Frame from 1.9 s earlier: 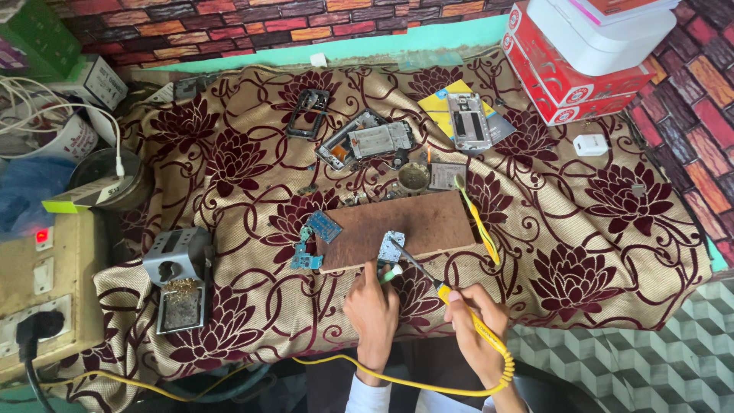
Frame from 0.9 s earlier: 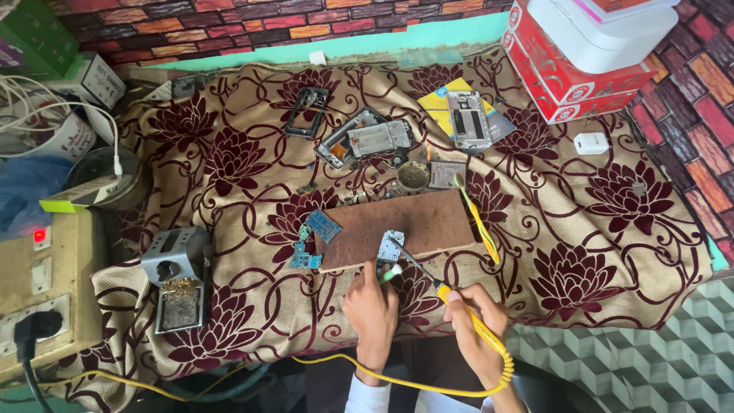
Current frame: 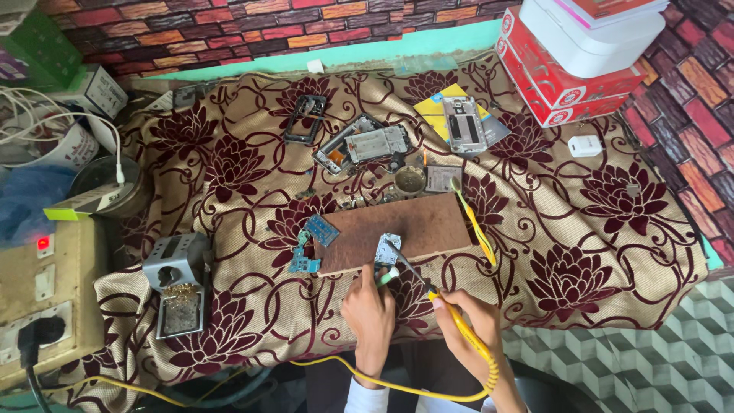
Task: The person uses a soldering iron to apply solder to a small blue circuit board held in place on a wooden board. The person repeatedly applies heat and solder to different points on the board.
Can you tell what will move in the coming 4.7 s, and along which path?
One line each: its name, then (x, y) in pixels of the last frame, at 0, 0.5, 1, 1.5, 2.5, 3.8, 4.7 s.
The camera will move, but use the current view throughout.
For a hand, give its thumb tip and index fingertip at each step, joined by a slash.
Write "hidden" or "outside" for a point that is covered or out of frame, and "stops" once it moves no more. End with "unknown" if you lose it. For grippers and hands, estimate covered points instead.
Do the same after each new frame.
yellow soldering iron: (436, 297) (436, 296) (441, 297) (437, 297) (446, 218) (444, 292) (444, 292)
right hand: (438, 302)/(441, 303) (436, 300)/(443, 305) (445, 305)/(446, 301) (441, 305)/(441, 303) (439, 210)/(444, 219) (452, 297)/(453, 307) (452, 296)/(453, 308)

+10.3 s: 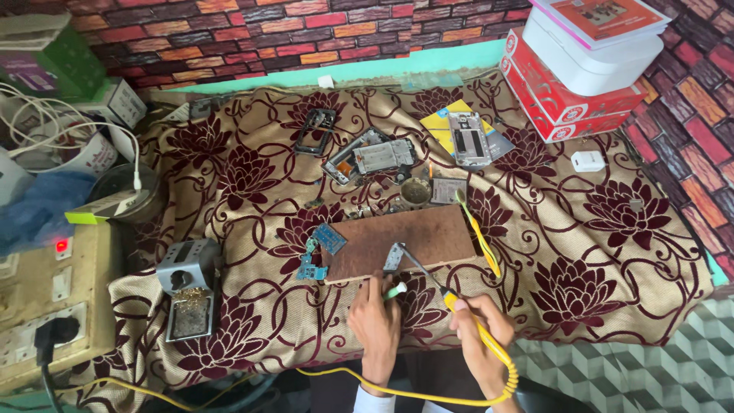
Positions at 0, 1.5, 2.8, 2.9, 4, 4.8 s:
yellow soldering iron: (451, 299) (434, 292) (431, 293) (430, 293) (434, 284) (435, 237)
small blue and white circuit board: (395, 257) (377, 260) stops
right hand: (460, 305)/(460, 315) (440, 295)/(440, 305) (434, 295)/(436, 302) (434, 297)/(436, 304) (436, 281)/(443, 294) (436, 230)/(441, 243)

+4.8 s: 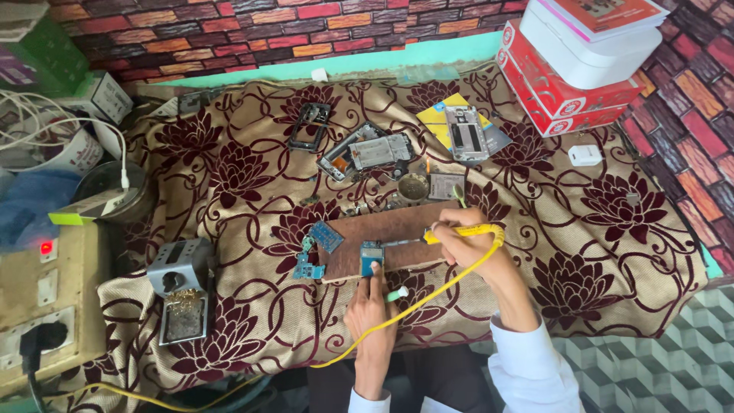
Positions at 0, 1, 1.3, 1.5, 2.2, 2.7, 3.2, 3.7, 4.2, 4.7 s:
yellow soldering iron: (434, 236) (421, 245) (436, 255) (452, 260) (461, 245) (468, 255) (468, 249) (467, 265) (476, 264) (468, 263)
small blue and white circuit board: (372, 258) (371, 261) (375, 262) (391, 260) (398, 252) stops
left hand: (385, 299)/(372, 261) (380, 300)/(370, 264) (384, 296)/(377, 263) (393, 292)/(392, 265) (383, 293)/(398, 257) stops
right hand: (434, 229)/(440, 242) (419, 242)/(433, 254) (435, 253)/(446, 265) (455, 261)/(465, 272) (458, 244)/(476, 251) (465, 264)/(475, 263) (470, 245)/(480, 259) (465, 275)/(475, 272) (479, 268)/(483, 272) (471, 263)/(476, 272)

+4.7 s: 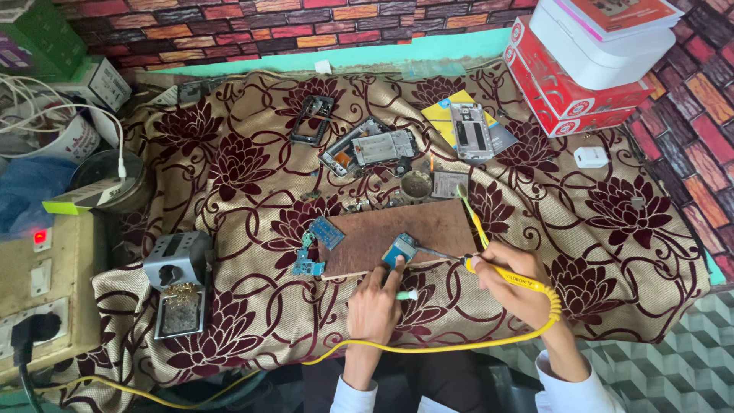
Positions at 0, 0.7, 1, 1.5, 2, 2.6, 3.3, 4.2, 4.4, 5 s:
yellow soldering iron: (474, 264) (472, 267) (475, 274) (476, 272) (469, 286) (475, 289) (471, 300) (460, 305) (455, 311) (452, 308)
right hand: (477, 264)/(482, 273) (474, 270)/(479, 279) (472, 285)/(476, 277) (480, 268)/(480, 281) (464, 292)/(472, 293) (477, 296)/(480, 292) (475, 307)/(478, 304) (462, 312)/(466, 305) (451, 314)/(455, 310) (449, 311)/(454, 310)

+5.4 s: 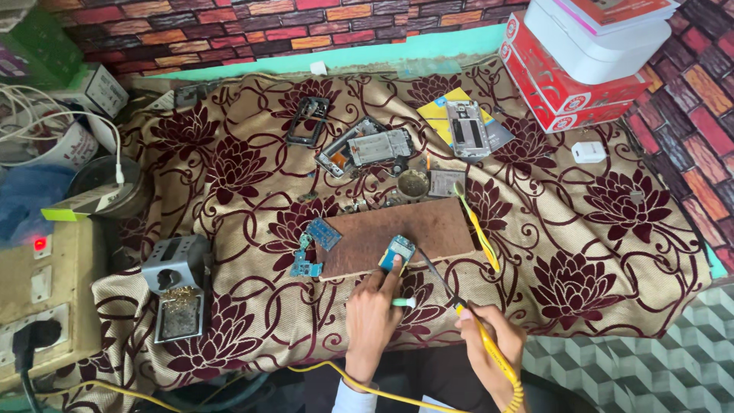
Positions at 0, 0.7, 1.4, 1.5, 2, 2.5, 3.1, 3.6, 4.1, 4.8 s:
yellow soldering iron: (462, 309) (466, 298) (465, 278) stops
small green screwdriver with white cap: (403, 302) (401, 302) (401, 296) (400, 295) (401, 297) (394, 290) (393, 285) (392, 282) stops
left hand: (396, 286)/(395, 258) (391, 289)/(394, 258) (391, 290)/(395, 255) (392, 289)/(395, 256) (397, 276)/(383, 267) (388, 271)/(382, 274) (390, 272)/(380, 275) (383, 284)/(380, 269) (387, 275)/(379, 270) (388, 276)/(379, 269)
right hand: (465, 315)/(467, 313) (470, 303)/(468, 300) (467, 288)/(467, 285) (465, 287)/(465, 284) (454, 282)/(463, 290) (455, 283)/(465, 291) (462, 280)/(464, 281) (459, 287)/(461, 284) (464, 274)/(475, 287) (463, 281)/(467, 283)

